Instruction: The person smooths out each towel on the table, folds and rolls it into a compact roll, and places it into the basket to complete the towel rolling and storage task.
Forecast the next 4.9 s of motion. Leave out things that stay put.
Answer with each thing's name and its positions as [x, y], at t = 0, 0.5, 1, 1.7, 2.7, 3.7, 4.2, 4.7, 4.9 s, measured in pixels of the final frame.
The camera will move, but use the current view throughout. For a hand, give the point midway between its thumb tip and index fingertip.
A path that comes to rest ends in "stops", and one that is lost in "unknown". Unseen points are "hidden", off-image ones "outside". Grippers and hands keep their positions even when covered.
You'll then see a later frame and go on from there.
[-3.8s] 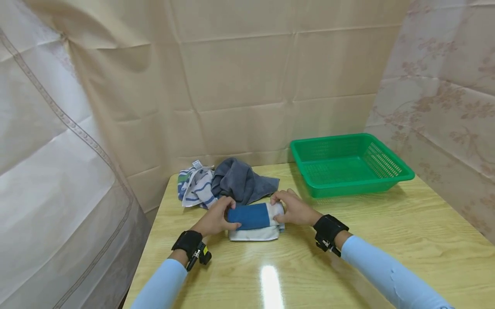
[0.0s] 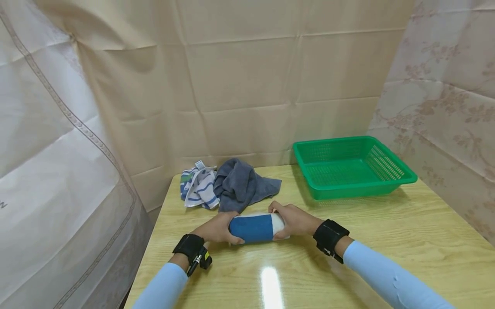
blue and white towel: [256, 228] [255, 229] [276, 200] [310, 166] [325, 157] [324, 156] [322, 159] [319, 161] [318, 162]
left hand: [245, 230] [244, 229] [252, 216] [308, 193] [317, 192] [314, 196] stops
right hand: [272, 227] [271, 229] [292, 209] [322, 181] [334, 169] [333, 165] [331, 167] [328, 169] [328, 170]

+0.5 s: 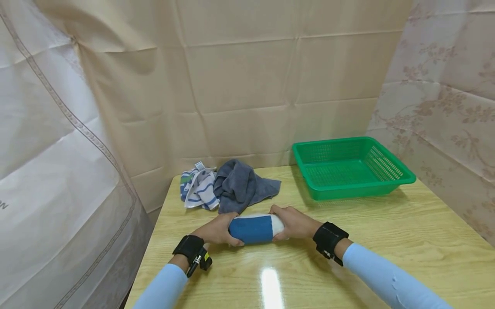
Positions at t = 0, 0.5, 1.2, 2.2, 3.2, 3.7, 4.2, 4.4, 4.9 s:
blue and white towel: [255, 229] [275, 200] [309, 167] [324, 158] [323, 157] [321, 159] [318, 162] stops
left hand: [244, 229] [251, 217] [307, 194] [317, 193] [313, 196] stops
right hand: [271, 230] [292, 210] [322, 181] [333, 169] [332, 165] [330, 167] [327, 170] stops

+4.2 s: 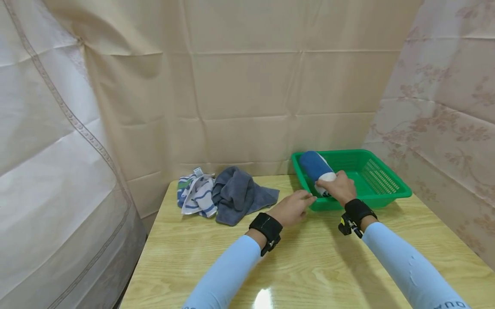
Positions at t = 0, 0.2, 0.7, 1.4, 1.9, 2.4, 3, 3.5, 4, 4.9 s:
left hand: [312, 206] [312, 206] [312, 206] [312, 206] [312, 206] [313, 206] [313, 206] [300, 206] [294, 209] [279, 208]
right hand: [326, 180] [326, 181] [325, 182] [325, 183] [323, 186] [321, 189] [323, 184] [330, 181] [322, 185] [323, 174]

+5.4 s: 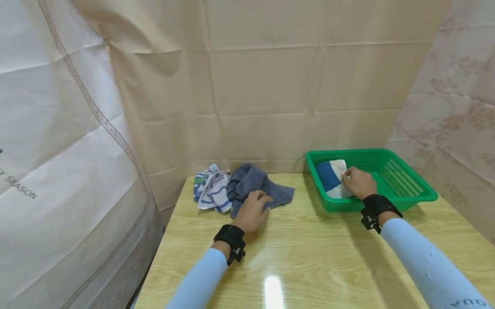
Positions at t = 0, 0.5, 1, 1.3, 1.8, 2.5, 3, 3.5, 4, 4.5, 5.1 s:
dark gray towel: [254, 186] [256, 189] [256, 189] [260, 197] [264, 213] [255, 239] [262, 241] [265, 231] [269, 231] [267, 237] [253, 226]
left hand: [272, 203] [248, 197] [248, 207] [248, 207] [255, 215] [229, 200] [252, 232] [247, 233] [247, 224] [260, 226] [200, 230]
right hand: [345, 175] [299, 181] [259, 210] [262, 219] [279, 218] [298, 203] [282, 226] [261, 263] [266, 232] [258, 233] [305, 216]

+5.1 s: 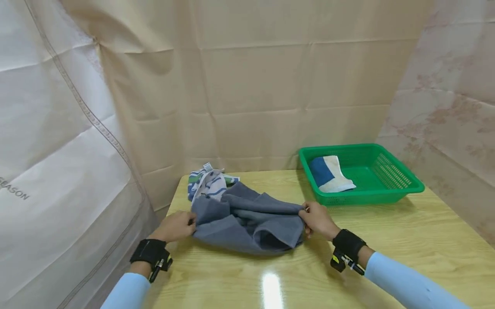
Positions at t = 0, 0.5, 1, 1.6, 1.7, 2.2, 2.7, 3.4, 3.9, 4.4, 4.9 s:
dark gray towel: [247, 222] [245, 232] [250, 233] [247, 242] [249, 243] [261, 238] [262, 238] [264, 238] [279, 236] [262, 240] [260, 249]
left hand: [196, 228] [230, 232] [196, 240] [194, 219] [180, 213] [179, 221] [177, 204] [182, 181] [239, 216] [214, 223] [214, 224]
right hand: [299, 211] [265, 229] [305, 228] [282, 225] [266, 227] [205, 248] [204, 258] [228, 243] [251, 256] [231, 260] unknown

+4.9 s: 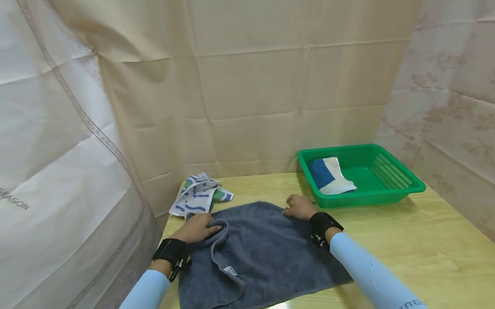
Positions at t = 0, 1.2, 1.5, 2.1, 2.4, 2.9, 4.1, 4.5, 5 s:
dark gray towel: [262, 253] [266, 243] [266, 242] [271, 250] [258, 251] [259, 248] [268, 251] stops
left hand: [215, 229] [216, 215] [217, 190] [253, 223] [237, 221] [235, 182] [269, 223] [259, 227] [259, 225]

